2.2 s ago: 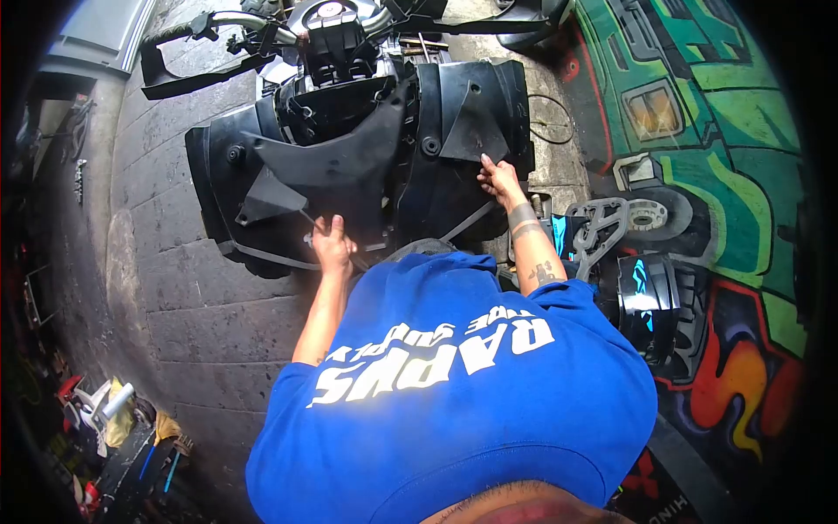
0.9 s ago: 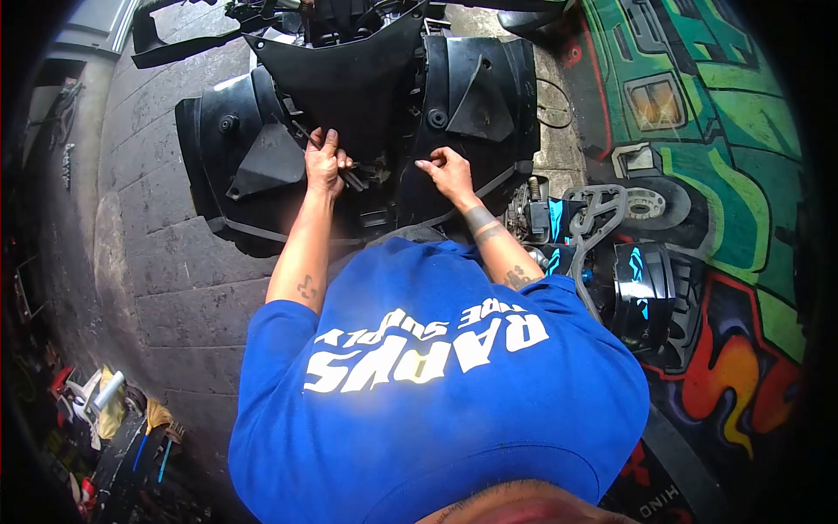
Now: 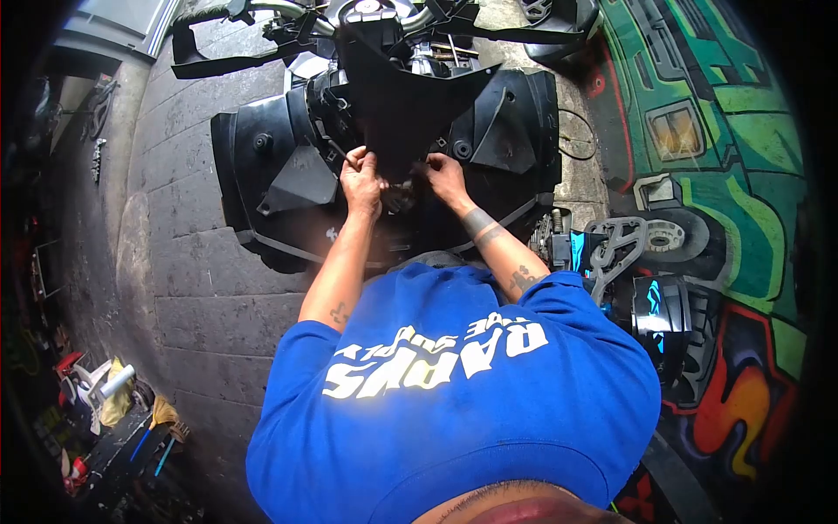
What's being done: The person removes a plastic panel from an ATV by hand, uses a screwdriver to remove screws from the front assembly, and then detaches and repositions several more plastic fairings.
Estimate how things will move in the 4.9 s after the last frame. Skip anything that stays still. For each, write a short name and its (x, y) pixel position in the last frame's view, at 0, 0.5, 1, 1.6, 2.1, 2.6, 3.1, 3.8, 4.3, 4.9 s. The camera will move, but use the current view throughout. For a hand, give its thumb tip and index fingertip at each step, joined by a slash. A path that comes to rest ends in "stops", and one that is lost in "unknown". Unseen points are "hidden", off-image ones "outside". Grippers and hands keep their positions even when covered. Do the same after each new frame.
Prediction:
black Y-shaped plastic panel: (403, 110) (396, 110) (422, 212) (400, 214) (399, 210) (397, 193) (399, 204) (399, 217) (394, 192) (398, 203)
thin dark screwdriver: (354, 165) (357, 163) (359, 206) (342, 199) (341, 200) (343, 188) (344, 193) (342, 200) (335, 193) (335, 199)
left hand: (374, 148)/(371, 145) (373, 149)/(360, 145) (379, 201)/(380, 191) (366, 193)/(359, 179) (361, 193)/(357, 182) (364, 184)/(363, 173) (363, 188)/(362, 177) (365, 196)/(361, 182) (373, 189)/(365, 173) (364, 190)/(362, 179)
right hand: (415, 163)/(424, 164) (409, 156)/(423, 139) (427, 188)/(430, 178) (424, 191)/(421, 182) (419, 183)/(418, 170) stops

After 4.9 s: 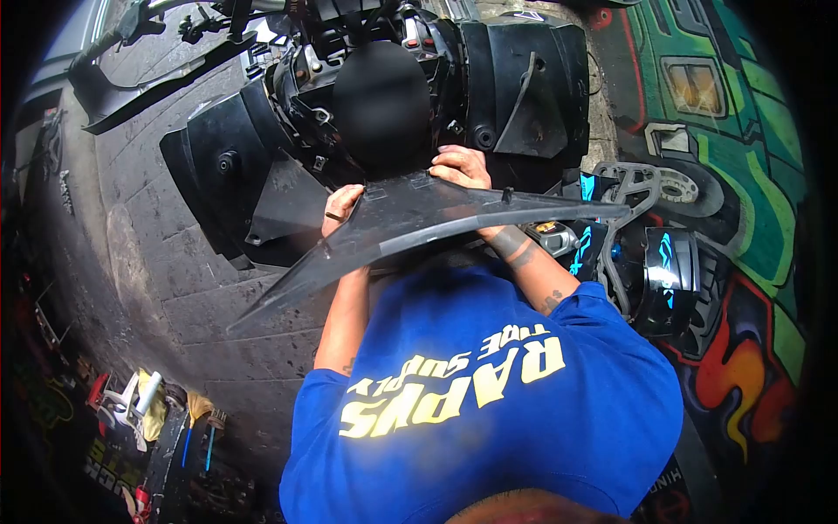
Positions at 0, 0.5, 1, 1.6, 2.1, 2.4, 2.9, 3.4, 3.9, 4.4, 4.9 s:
black Y-shaped plastic panel: (411, 214) (413, 228) (427, 240) (390, 146) (378, 98) (381, 95) (387, 87) (386, 87) (387, 89) (376, 91) (375, 105)
thin dark screwdriver: (334, 217) (342, 201) (356, 202) (345, 196) (356, 191) (333, 187) (322, 159) (318, 153) (235, 79) (242, 71) (255, 97)
left hand: (366, 199)/(361, 186) (373, 192)/(358, 178) (375, 191)/(371, 182) (371, 183)/(366, 180) (381, 174)/(377, 181) (367, 164)/(344, 163) (358, 129)/(333, 136) (365, 133)/(316, 113) (280, 58)/(272, 44) (286, 55)/(277, 60) (297, 80)/(293, 90)
right hand: (437, 180)/(433, 169) (426, 178)/(427, 171) (437, 182)/(436, 171) (429, 173)/(429, 167) (424, 158)/(435, 153) (421, 156)/(437, 150) (419, 136)/(445, 115) (429, 122)/(452, 109) (427, 121)/(449, 116) (418, 119)/(438, 111) (420, 128)/(445, 112)

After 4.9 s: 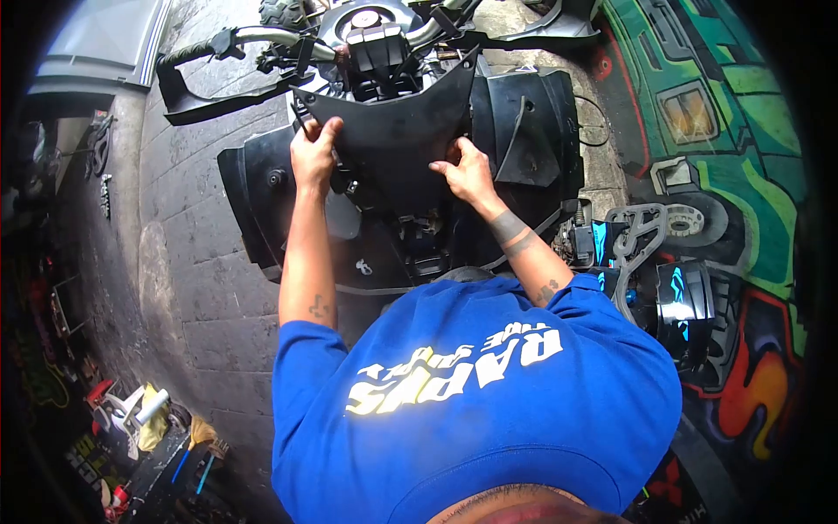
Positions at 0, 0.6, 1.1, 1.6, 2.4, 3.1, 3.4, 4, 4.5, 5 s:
black Y-shaped plastic panel: (395, 141) (442, 104) (506, 148) (496, 146) (441, 181) (289, 225) (292, 210) (289, 215) stops
thin dark screwdriver: (305, 126) (349, 177) (384, 218) (423, 244) (393, 238) (307, 285) (300, 261) (270, 259) hidden hidden
left hand: (338, 116)/(334, 125) (395, 99)/(386, 75) (415, 218)/(415, 207) (470, 258)/(471, 235) (422, 257)/(411, 231) (299, 256)/(291, 259) (292, 232)/(287, 235) (292, 239)/(281, 246) (289, 234)/(270, 239) (286, 226)/(262, 228)
right hand: (432, 163)/(452, 150) (482, 116)/(481, 104) (536, 128)/(513, 124) (504, 116)/(492, 133) (479, 175)/(471, 179) (408, 250)/(413, 234) (460, 247)/(467, 231) (457, 222)/(466, 221) (454, 213)/(469, 223) (467, 197)/(476, 202)

